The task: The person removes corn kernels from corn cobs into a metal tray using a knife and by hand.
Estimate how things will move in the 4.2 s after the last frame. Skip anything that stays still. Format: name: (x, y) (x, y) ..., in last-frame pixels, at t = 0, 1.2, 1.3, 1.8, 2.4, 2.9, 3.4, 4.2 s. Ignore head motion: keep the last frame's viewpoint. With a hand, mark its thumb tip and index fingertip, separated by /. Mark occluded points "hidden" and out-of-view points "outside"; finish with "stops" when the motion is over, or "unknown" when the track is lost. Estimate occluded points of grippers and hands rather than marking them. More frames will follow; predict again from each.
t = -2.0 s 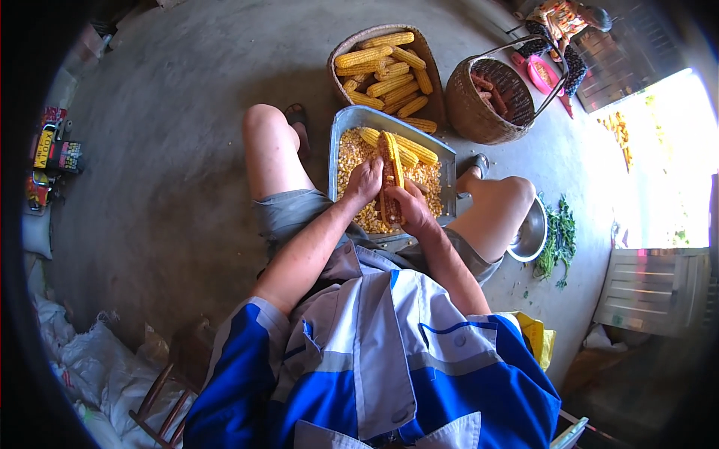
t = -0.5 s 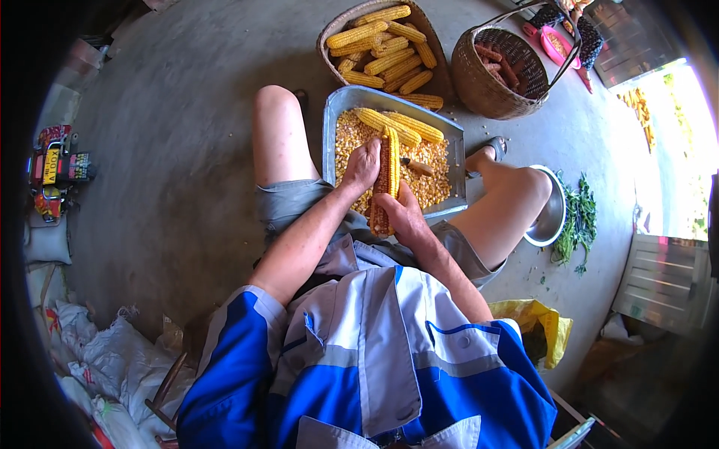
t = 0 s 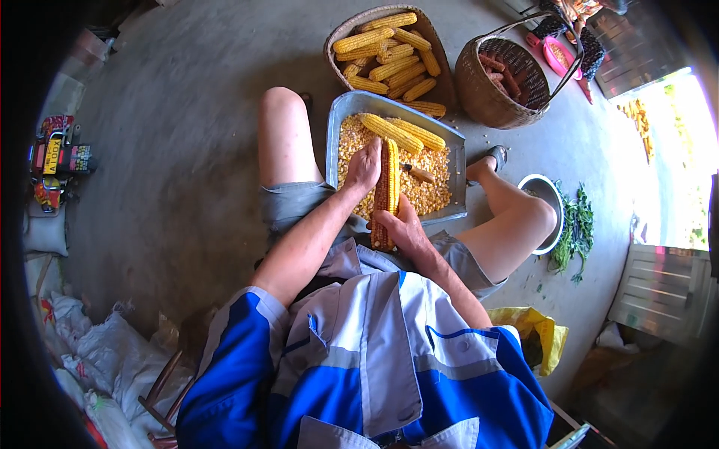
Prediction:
partly shelled corn cob: (386, 193) (386, 200) (387, 198) (393, 197) (396, 193) (400, 189) (403, 188) (394, 171)
left hand: (377, 137)/(384, 149) (387, 143)/(387, 161) (385, 144)/(387, 159) (404, 158)/(392, 172) (402, 165)/(393, 178) (402, 169)/(390, 179) (409, 172)/(398, 183) (388, 151)/(396, 160)
right hand: (377, 214)/(380, 201) (376, 221)/(382, 210) (377, 219)/(382, 208) (382, 214)/(387, 204) (384, 207)/(388, 199) (388, 201)/(394, 197) (391, 195)/(392, 189) (395, 180)/(394, 174)

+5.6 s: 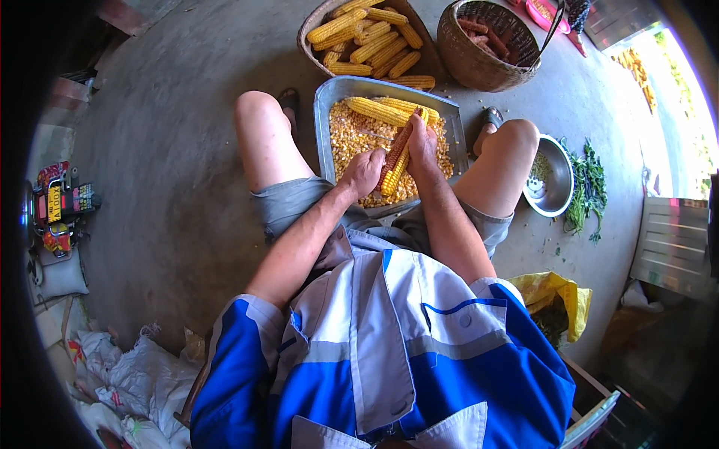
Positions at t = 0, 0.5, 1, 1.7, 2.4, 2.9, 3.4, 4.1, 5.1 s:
partly shelled corn cob: (402, 153) (405, 153) (406, 155) (406, 153) (412, 157) (385, 128) (394, 136) (388, 142) (381, 149)
left hand: (386, 152)/(385, 163) (388, 154)/(382, 165) (394, 158)/(383, 164) (399, 162)/(387, 168) (397, 161)/(392, 168) (379, 135)/(379, 145) (389, 136)/(385, 136) (384, 131)/(391, 142) (371, 122)/(377, 132)
right hand: (415, 117)/(407, 123) (421, 118)/(414, 122) (426, 118)/(418, 124) (420, 116)/(418, 124) (419, 120)/(416, 131) (382, 134)/(379, 140) (390, 147)/(386, 152) (386, 161)/(384, 154) (381, 174)/(378, 166)

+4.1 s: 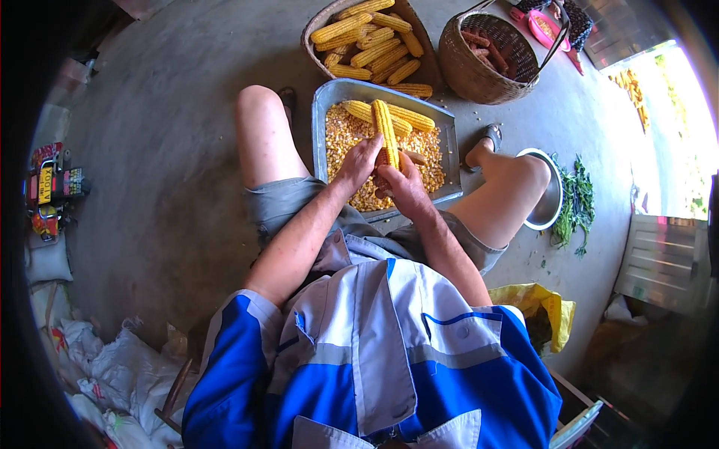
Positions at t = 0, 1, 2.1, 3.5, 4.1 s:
partly shelled corn cob: (385, 147) (379, 154) (381, 171) (375, 177) (379, 177)
left hand: (382, 137)/(388, 148) (371, 126)/(375, 137) (362, 119)/(370, 135) (351, 122)/(360, 138) (359, 124)/(369, 147)
right hand: (382, 166)/(381, 159) (377, 179)/(374, 170) (377, 199)/(376, 188) (372, 212)/(377, 189) (376, 209)/(377, 195)

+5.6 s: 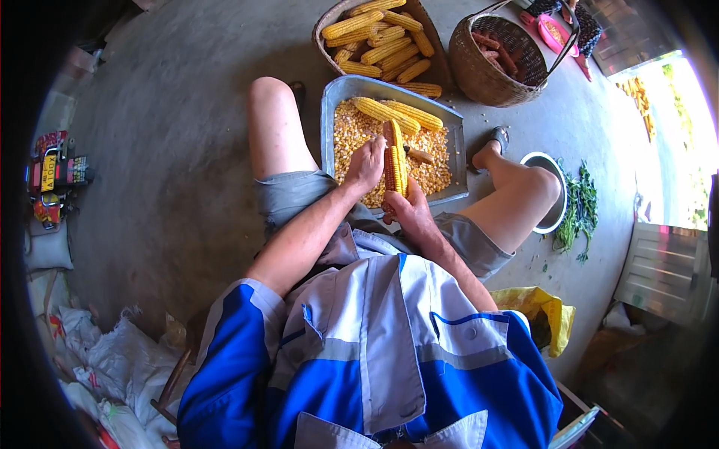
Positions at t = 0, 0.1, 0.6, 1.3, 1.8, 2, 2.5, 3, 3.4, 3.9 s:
partly shelled corn cob: (394, 168) (396, 169) (393, 165) (397, 165) (398, 166) (399, 164) (402, 157) (399, 155) (388, 133) (393, 143)
left hand: (385, 137)/(386, 150) (395, 145)/(389, 163) (384, 141)/(385, 155) (399, 150)/(392, 167) (407, 161)/(394, 169) (402, 159)/(393, 167) (405, 164)/(399, 171) (400, 155)/(397, 162) (382, 139)/(386, 147) (390, 142)/(388, 151)
right hand: (388, 194)/(390, 186) (387, 193)/(393, 185) (385, 190)/(390, 182) (388, 188)/(393, 180) (389, 186)/(395, 178) (390, 186)/(393, 178) (391, 181)/(397, 171) (386, 181)/(398, 162) (370, 208)/(369, 165) (307, 403)/(237, 338)

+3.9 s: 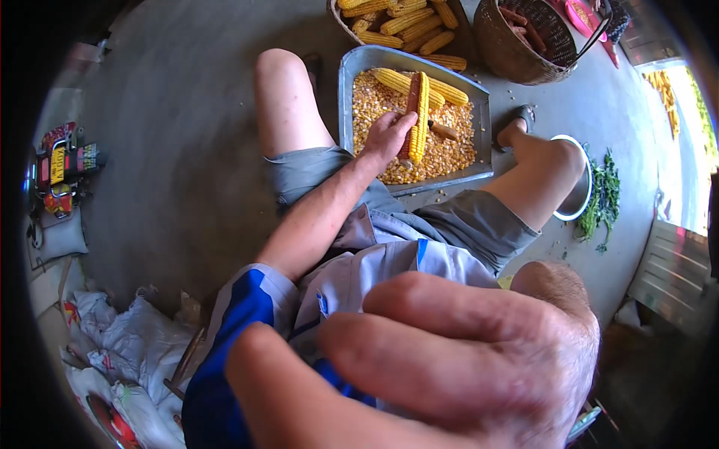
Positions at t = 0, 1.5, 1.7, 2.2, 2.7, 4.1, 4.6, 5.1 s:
partly shelled corn cob: (416, 118) (431, 122) (430, 125) (431, 127) (433, 127) (406, 110) (407, 117) (420, 117)
left hand: (413, 116)/(410, 126) (405, 120)/(404, 139) (418, 126)/(411, 148) (424, 141)/(406, 147) (416, 135)/(408, 145) (403, 109)/(403, 127) (405, 106)/(401, 120) (400, 99)/(406, 111)
right hand: (314, 424)/(232, 371) (444, 93)/(432, 100) (439, 97)/(432, 103) (447, 100)/(438, 108) (438, 97)/(435, 105) (409, 123)/(400, 131) (411, 136)/(407, 147) (424, 133)/(416, 145)

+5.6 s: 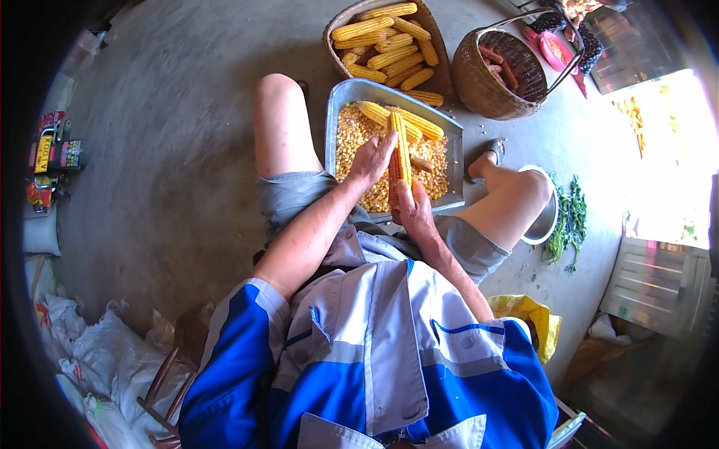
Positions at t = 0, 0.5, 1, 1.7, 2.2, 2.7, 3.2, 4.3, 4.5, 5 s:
left hand: (393, 135)/(388, 149) (385, 129)/(388, 142) (380, 129)/(378, 139) (382, 117)/(381, 138) (384, 122)/(385, 141) (377, 122)/(378, 136) (381, 130)/(380, 144) (396, 144)/(391, 161) (394, 145)/(387, 161) (401, 154)/(388, 166)
right hand: (400, 181)/(397, 188) (402, 185)/(396, 190) (396, 191)/(393, 192) (397, 202)/(394, 199) (395, 204)/(397, 198) (391, 206)/(399, 200) (395, 201)/(397, 202) (396, 193)/(399, 193) (391, 195)/(398, 193) (392, 190)/(400, 189)

